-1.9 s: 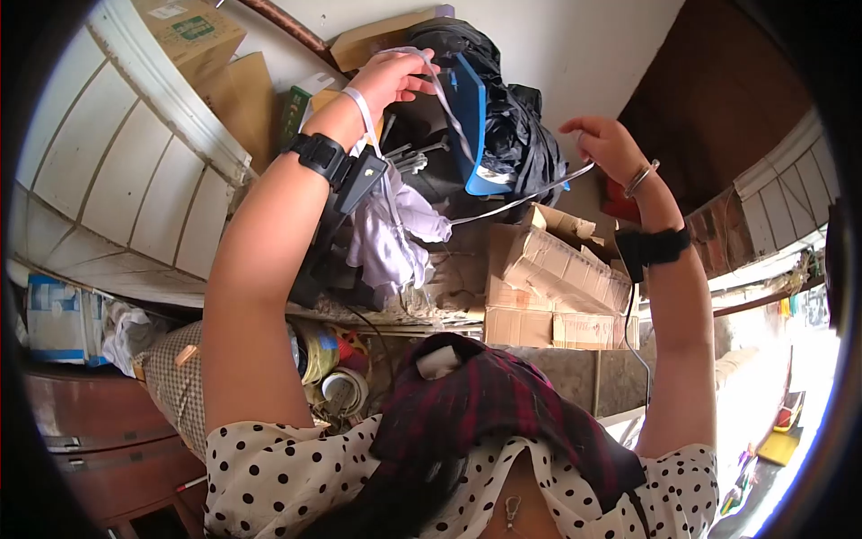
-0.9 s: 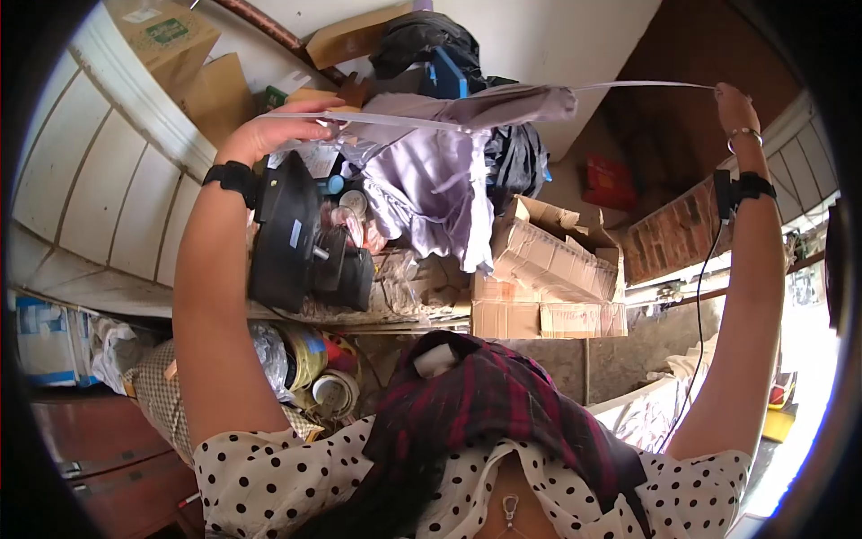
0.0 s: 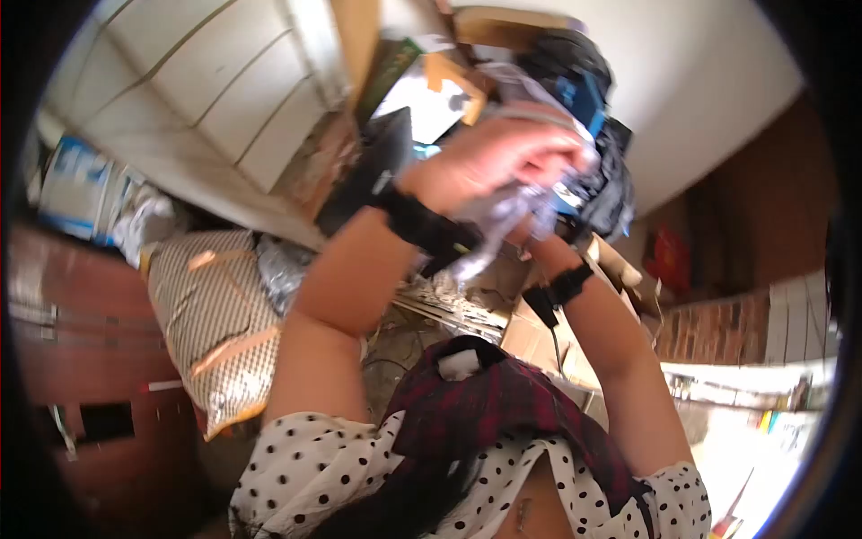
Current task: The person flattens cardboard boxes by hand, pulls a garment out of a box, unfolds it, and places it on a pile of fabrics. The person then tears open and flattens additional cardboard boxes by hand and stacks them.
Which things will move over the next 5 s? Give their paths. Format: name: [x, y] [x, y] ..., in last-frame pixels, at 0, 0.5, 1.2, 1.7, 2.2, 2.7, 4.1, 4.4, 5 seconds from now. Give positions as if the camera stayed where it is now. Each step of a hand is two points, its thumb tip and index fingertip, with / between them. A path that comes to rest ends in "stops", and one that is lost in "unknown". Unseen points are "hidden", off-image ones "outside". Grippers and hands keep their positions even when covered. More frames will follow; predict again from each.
lavender satin garment with straps: [509, 202] [501, 231] [386, 211] [440, 242] [440, 242] [440, 242] [402, 303] [435, 310] [495, 358]
left hand: [573, 136]/[573, 166] [484, 320]/[483, 285] [387, 279]/[382, 270] [441, 260]/[439, 251] [478, 284]/[479, 277] [493, 347]/[488, 342] [369, 300]/[369, 301] [404, 343]/[406, 343] [462, 360]/[461, 372]
right hand: [478, 204]/[473, 188] [518, 198]/[510, 192] [432, 188]/[431, 172] [785, 391]/[779, 396] [766, 451]/[763, 439] [732, 457]/[727, 450] [481, 424]/[478, 418] [452, 365]/[443, 369] [449, 391]/[444, 381]

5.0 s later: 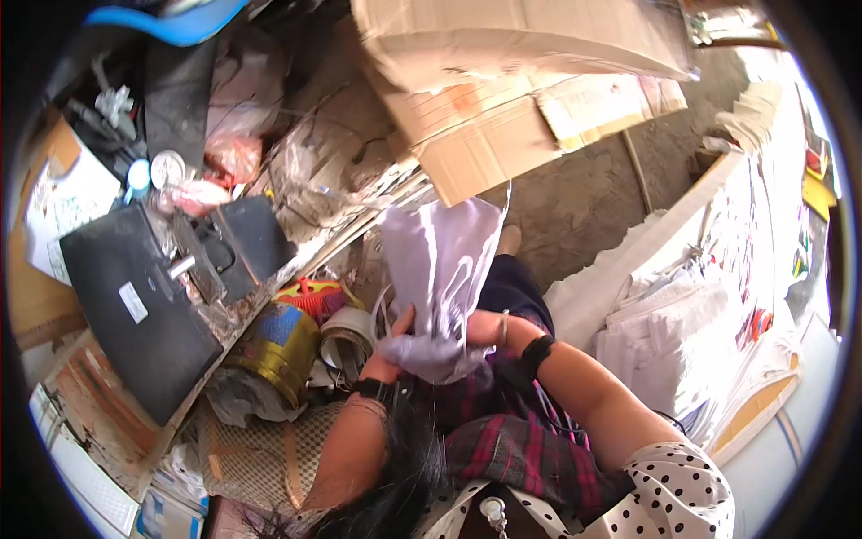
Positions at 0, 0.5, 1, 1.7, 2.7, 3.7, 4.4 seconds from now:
lavender satin garment with straps: [438, 283] [602, 231] [674, 200] [717, 192] [741, 168] stops
small torn cardboard box with printed tape: [519, 34] [519, 34] [519, 34] [519, 34] [519, 34] [519, 34] [522, 70]
bunch of keys with small knife: hidden [696, 261] [696, 261] [696, 261] [695, 256] [686, 248] [682, 183]
left hand: [414, 303]/[434, 308] [565, 240]/[556, 223] [631, 257]/[642, 227] [690, 227]/[690, 212] [689, 221]/[685, 210] [654, 199]/[649, 185] [576, 114]/[561, 44]
right hand: [449, 335]/[433, 326] [600, 269]/[579, 253] [655, 208]/[651, 192] [727, 202]/[721, 200] [712, 241]/[707, 241] [692, 233]/[689, 234] [690, 142]/[682, 149]

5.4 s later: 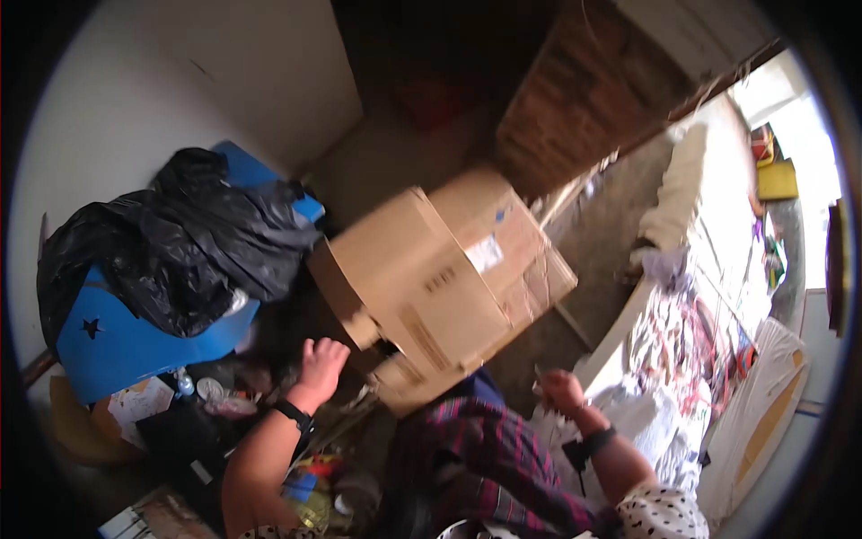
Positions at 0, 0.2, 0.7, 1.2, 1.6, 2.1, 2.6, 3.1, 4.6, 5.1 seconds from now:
small torn cardboard box with printed tape: [411, 296] [411, 296] [420, 278] [414, 299] [410, 289] [404, 288] [411, 294] [423, 304] [403, 290] [392, 289]
bunch of keys with small knife: [541, 384] [541, 355] [514, 293] [510, 289] [470, 243] [476, 280] [501, 345] [549, 358] [620, 362] [620, 362]
left hand: [337, 363]/[342, 350] [337, 345]/[326, 332] [418, 265]/[394, 245] [414, 275]/[390, 259] [414, 272]/[389, 259] [409, 274]/[387, 259] [411, 274]/[388, 258] [417, 268]/[404, 251] [426, 276]/[416, 254] [416, 286]/[412, 265]
right hand: [541, 379]/[540, 381] [539, 342]/[538, 347] [482, 322]/[479, 322] [461, 299]/[459, 303] [434, 254]/[435, 260] [434, 302]/[434, 304] [472, 380]/[471, 382] [537, 372]/[537, 379] [437, 282]/[443, 263] [435, 264]/[421, 247]

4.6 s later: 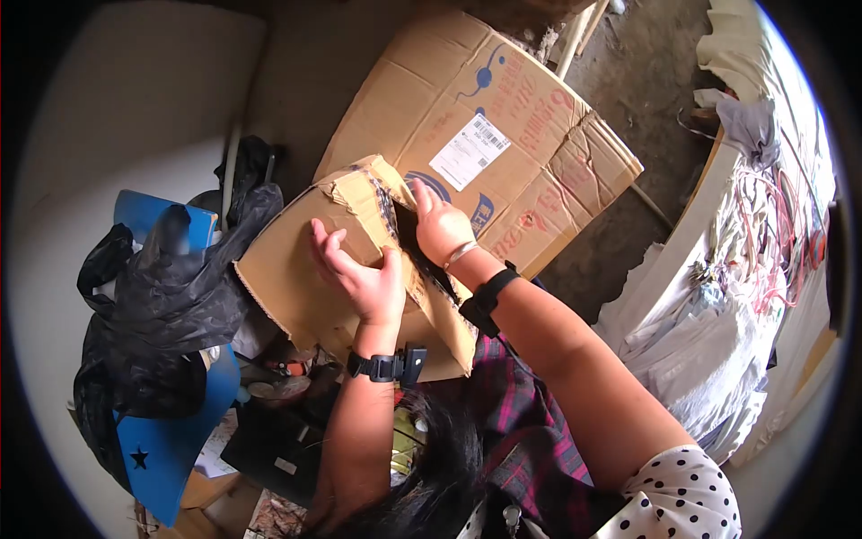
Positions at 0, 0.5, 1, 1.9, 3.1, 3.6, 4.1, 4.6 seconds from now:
small torn cardboard box with printed tape: [361, 269] [345, 276] [354, 297] [385, 303] [382, 309] [393, 300] [386, 298] [377, 302]
left hand: [381, 245]/[344, 228] [370, 270]/[344, 251] [414, 308]/[399, 288] [360, 210]/[356, 211] [356, 202]/[353, 199] [355, 200]/[351, 196] [357, 200]/[355, 197] [358, 228]/[349, 224]
right hand: [416, 222]/[418, 187] [406, 194]/[377, 174] [426, 233]/[429, 223] [478, 248]/[476, 231] [469, 349]/[461, 343] [466, 350]/[455, 336] [446, 349]/[445, 336] [375, 213]/[368, 226]

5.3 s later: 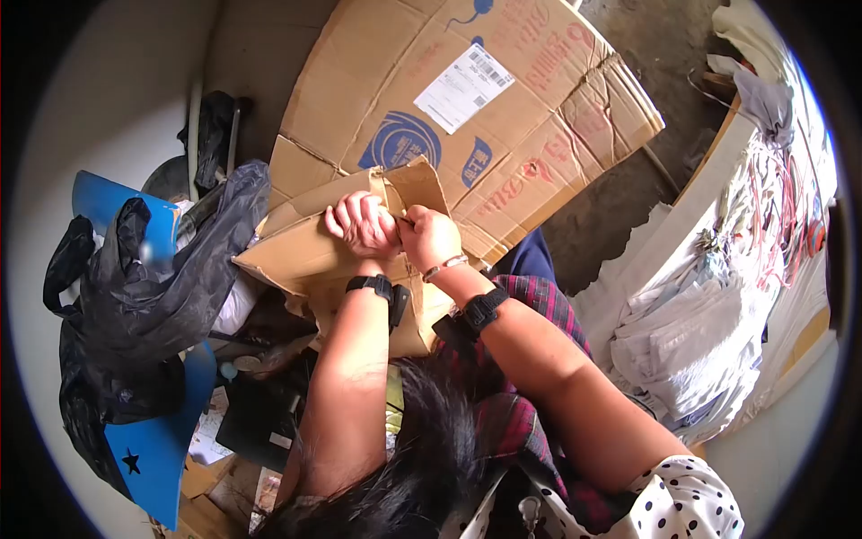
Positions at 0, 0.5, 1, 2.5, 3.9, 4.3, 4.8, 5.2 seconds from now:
small torn cardboard box with printed tape: [357, 256] [332, 267] [345, 276] [324, 293] [320, 427] [359, 371] [373, 350] [372, 347]
left hand: [383, 202]/[377, 195] [356, 277]/[348, 265] [388, 269]/[357, 240] [320, 286]/[268, 276] [363, 435]/[332, 404] [451, 377]/[432, 355] [463, 313]/[447, 291] [473, 328]/[478, 295]
right hand: [401, 218]/[409, 220] [367, 242]/[368, 231] [397, 247]/[410, 243] [370, 200]/[375, 167] [433, 427]/[411, 387] [480, 368]/[484, 365] [497, 349]/[500, 322] [514, 362]/[526, 338]

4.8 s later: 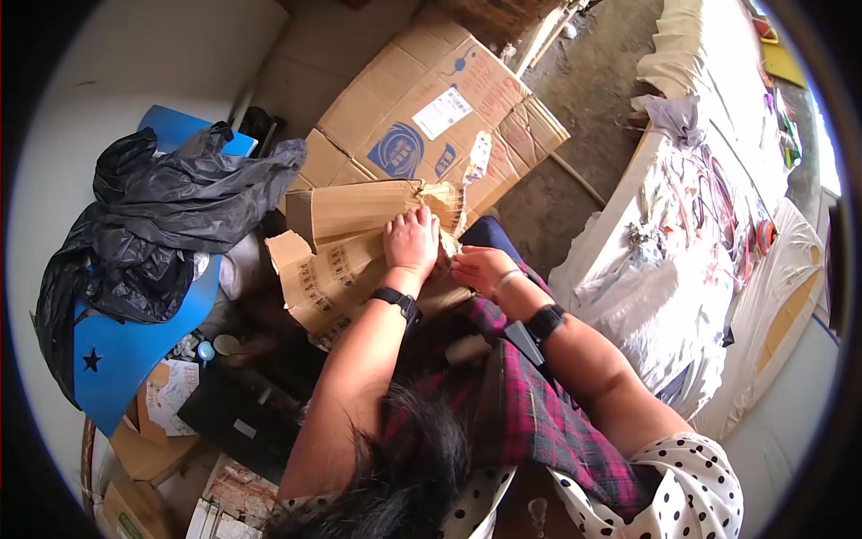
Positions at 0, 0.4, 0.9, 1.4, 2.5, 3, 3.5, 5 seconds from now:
small torn cardboard box with printed tape: [370, 253] [369, 251] [368, 252] [368, 252] [377, 263] [396, 234] [393, 233] [412, 281]
left hand: [435, 217]/[425, 206] [442, 228]/[445, 215] [443, 228]/[437, 216] [447, 225]/[434, 220] [442, 228]/[436, 228] [441, 236]/[439, 212] [442, 275]/[423, 218] [408, 338]/[375, 317]
right hand: [459, 253]/[460, 244] [472, 263]/[480, 257] [452, 260]/[459, 271] [441, 272]/[453, 290] [422, 265]/[421, 281] [556, 200]/[541, 203] [429, 244]/[419, 235] [405, 217]/[405, 190]

